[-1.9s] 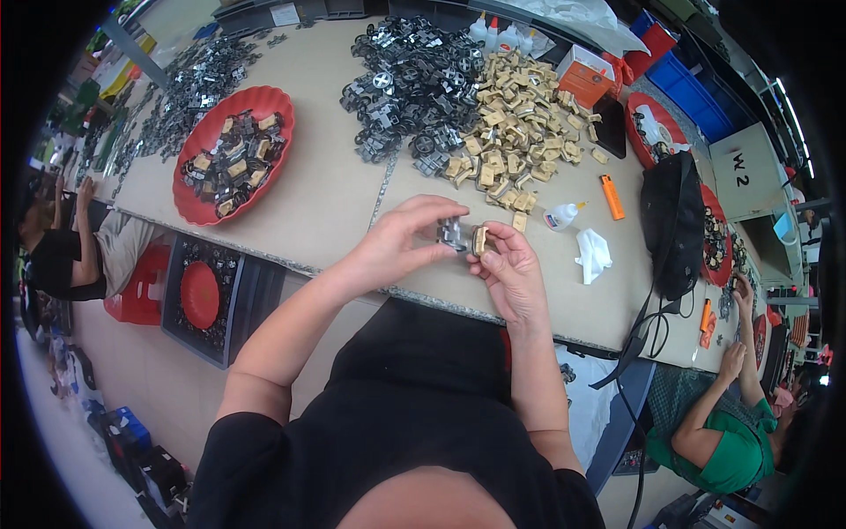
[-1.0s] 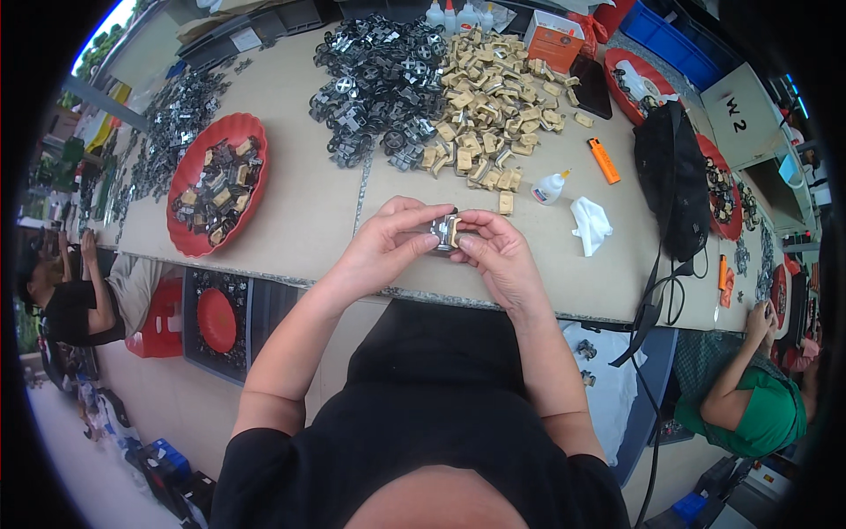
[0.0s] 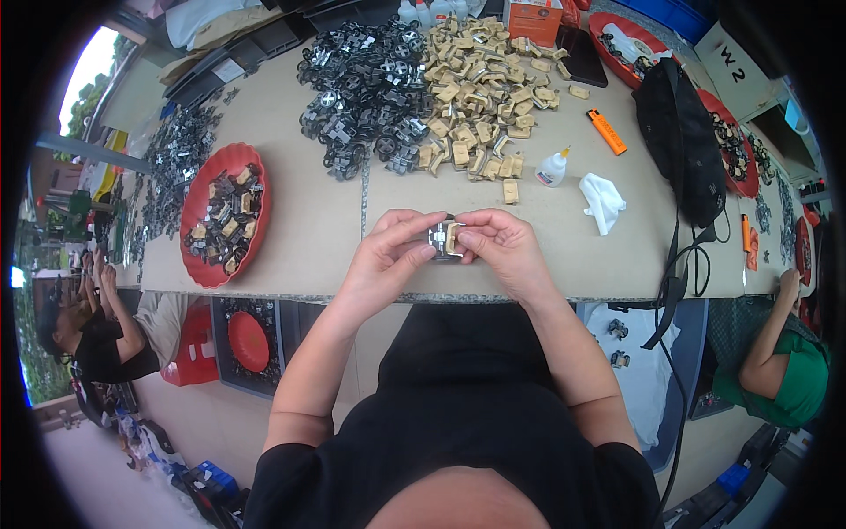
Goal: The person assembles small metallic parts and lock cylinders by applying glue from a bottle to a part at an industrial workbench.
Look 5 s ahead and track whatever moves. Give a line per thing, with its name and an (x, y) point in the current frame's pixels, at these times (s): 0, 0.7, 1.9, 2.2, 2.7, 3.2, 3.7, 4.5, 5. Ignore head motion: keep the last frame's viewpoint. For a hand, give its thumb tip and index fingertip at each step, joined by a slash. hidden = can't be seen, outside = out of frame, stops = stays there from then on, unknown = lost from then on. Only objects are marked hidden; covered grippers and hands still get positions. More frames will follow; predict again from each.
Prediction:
dark metal toy car chassis: (440, 239) (443, 241) (444, 247) (442, 251) (441, 256) (443, 257) (444, 250) (452, 215) (459, 224)
gold toy car roof piece: (453, 239) (452, 239) (446, 240) (445, 243) (438, 250) (441, 251) (442, 238) (455, 224) (471, 227)
left hand: (433, 252)/(445, 219) (435, 256)/(447, 222) (439, 254)/(438, 226) (432, 259)/(436, 229) (429, 270)/(428, 250) (431, 270)/(427, 251) (428, 267)/(428, 248) (452, 237)/(448, 201) (470, 239)/(463, 204)
right hand: (464, 237)/(459, 222) (463, 238)/(462, 225) (448, 269)/(443, 237) (447, 270)/(445, 240) (452, 268)/(450, 247) (453, 273)/(451, 249) (452, 259)/(449, 227) (464, 234)/(462, 200) (475, 235)/(474, 204)

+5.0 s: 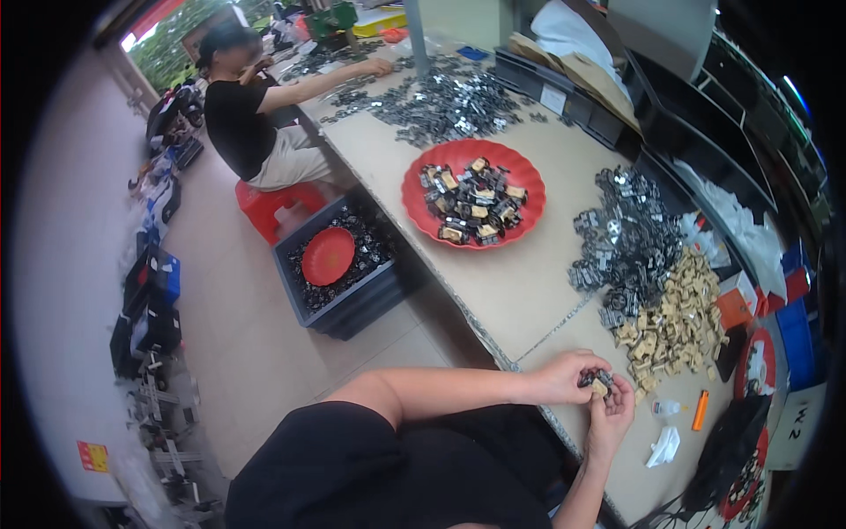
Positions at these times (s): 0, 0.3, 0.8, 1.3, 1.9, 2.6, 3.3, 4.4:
gold toy car roof piece: (599, 389) (605, 386) (600, 381) (602, 386) (603, 381) (590, 374) (593, 379) (603, 366)
left hand: (593, 395)/(610, 372) (599, 392)/(616, 370) (592, 385)/(612, 366) (596, 390)/(616, 369) (598, 386)/(617, 364) (582, 376)/(599, 360) (586, 381)/(606, 362) (597, 364)/(598, 360)
right hand: (595, 395)/(612, 377) (603, 392)/(622, 375) (601, 386)/(617, 370) (603, 390)/(619, 375) (603, 387)/(620, 372) (586, 381)/(604, 365) (593, 385)/(609, 369) (618, 379)/(610, 366)

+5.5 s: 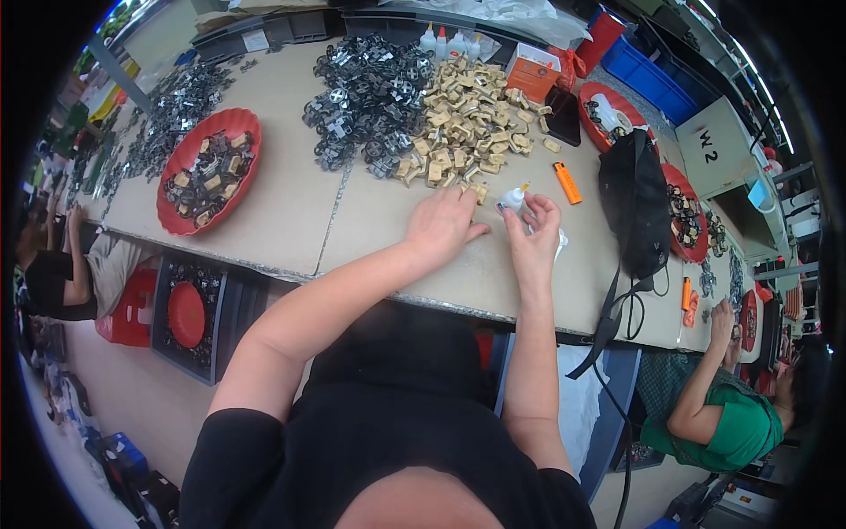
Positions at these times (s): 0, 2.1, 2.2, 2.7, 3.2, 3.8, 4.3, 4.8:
glue bottle with yellow nozzle: (513, 201) (472, 228) (473, 228) (470, 237) (467, 238) stops
gold toy car roof piece: (477, 193) (409, 224) (409, 228) (413, 235) stops
left hand: (480, 227)/(474, 208) (407, 236)/(413, 219) (407, 237)/(414, 220) stops
right hand: (512, 212)/(535, 199) (488, 225)/(483, 218) (488, 226)/(484, 218) (472, 238)/(477, 226) (465, 243)/(474, 230) (458, 248)/(472, 233) stops

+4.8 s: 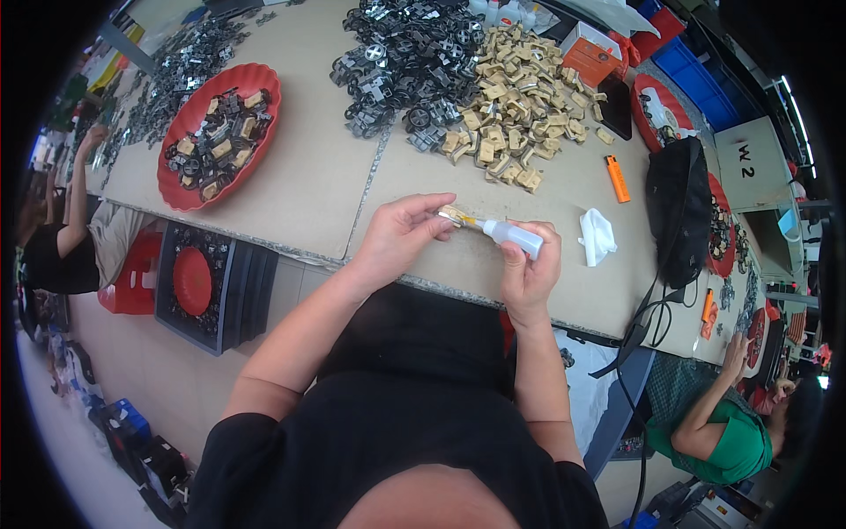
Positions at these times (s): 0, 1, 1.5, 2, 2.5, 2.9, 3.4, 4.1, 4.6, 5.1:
glue bottle with yellow nozzle: (516, 237) (565, 211) stops
gold toy car roof piece: (456, 221) (472, 226) (494, 253) (513, 236) (509, 237) (493, 217) (497, 222) (471, 234) (460, 233) (453, 236)
dark metal toy car chassis: (424, 138) (424, 138) (424, 138) (424, 138) (399, 149) (414, 177) (466, 229) (462, 241) (453, 236) (454, 237)
gold toy car roof piece: hidden hidden hidden hidden (416, 158) (421, 173) (429, 195) stops
right hand: (505, 242)/(523, 227) (551, 212)/(574, 201) (528, 268)/(477, 237) (541, 246)/(498, 230) (536, 245)/(498, 230) (515, 223)/(487, 212) (516, 233)/(494, 214) (478, 253)/(481, 219) (467, 252)/(472, 217) (465, 249)/(467, 223)

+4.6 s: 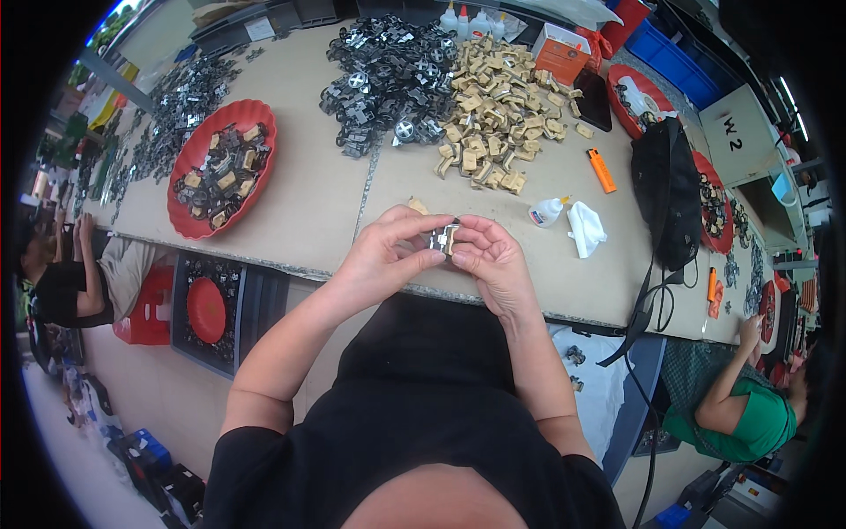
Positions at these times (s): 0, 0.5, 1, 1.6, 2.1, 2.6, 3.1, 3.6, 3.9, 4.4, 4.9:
gold toy car roof piece: (451, 239) (446, 243) (446, 237) (442, 250) (436, 255) (436, 259) (439, 255) (446, 246) (453, 237) stops
dark metal toy car chassis: (440, 241) (440, 242) (440, 235) (437, 247) (431, 259) (432, 262) (436, 262) (440, 237) (453, 231) (443, 238) (443, 234)
left hand: (439, 262)/(454, 225) (436, 261)/(444, 229) (436, 261)/(443, 227) (422, 254)/(422, 228) (425, 272)/(429, 249) (424, 273)/(428, 254) (412, 275)/(429, 255) (419, 269)/(425, 263) (432, 263)/(446, 253) (420, 254)/(408, 197) (442, 256)/(437, 218)
right hand: (460, 257)/(462, 224) (458, 255)/(458, 230) (451, 261)/(452, 235) (444, 274)/(449, 247) (442, 279)/(445, 258) (446, 280)/(447, 260) (478, 246)/(481, 226) (449, 258)/(454, 223) (457, 251)/(465, 218) stops

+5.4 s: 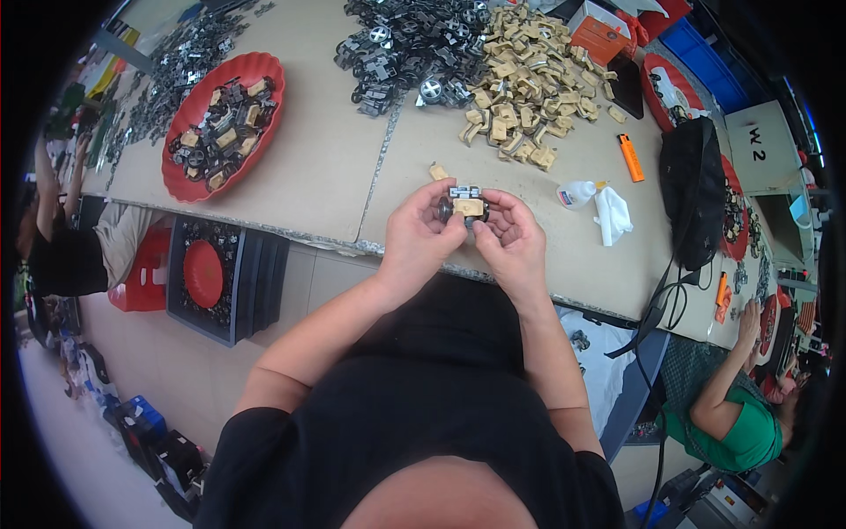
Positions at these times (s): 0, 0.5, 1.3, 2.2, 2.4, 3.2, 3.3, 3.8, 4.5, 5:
dark metal toy car chassis: (463, 202) (466, 205) (471, 208) (467, 204) (466, 204) (464, 207) (462, 207) (464, 205) (473, 213) (478, 214)
left hand: (461, 218)/(457, 184) (465, 224)/(461, 184) (464, 228)/(469, 189) (466, 225)/(465, 187) (467, 223)/(463, 188) (462, 222)/(460, 193) (462, 221)/(461, 192) (465, 223)/(461, 188) (476, 237)/(468, 196) (479, 243)/(471, 200)
right hand: (476, 225)/(485, 194) (478, 222)/(487, 195) (483, 219)/(491, 201) (475, 220)/(488, 201) (475, 223)/(488, 203) (472, 226)/(485, 206) (471, 225)/(483, 205) (474, 223)/(484, 201) (491, 219)/(489, 194) (497, 220)/(493, 192)

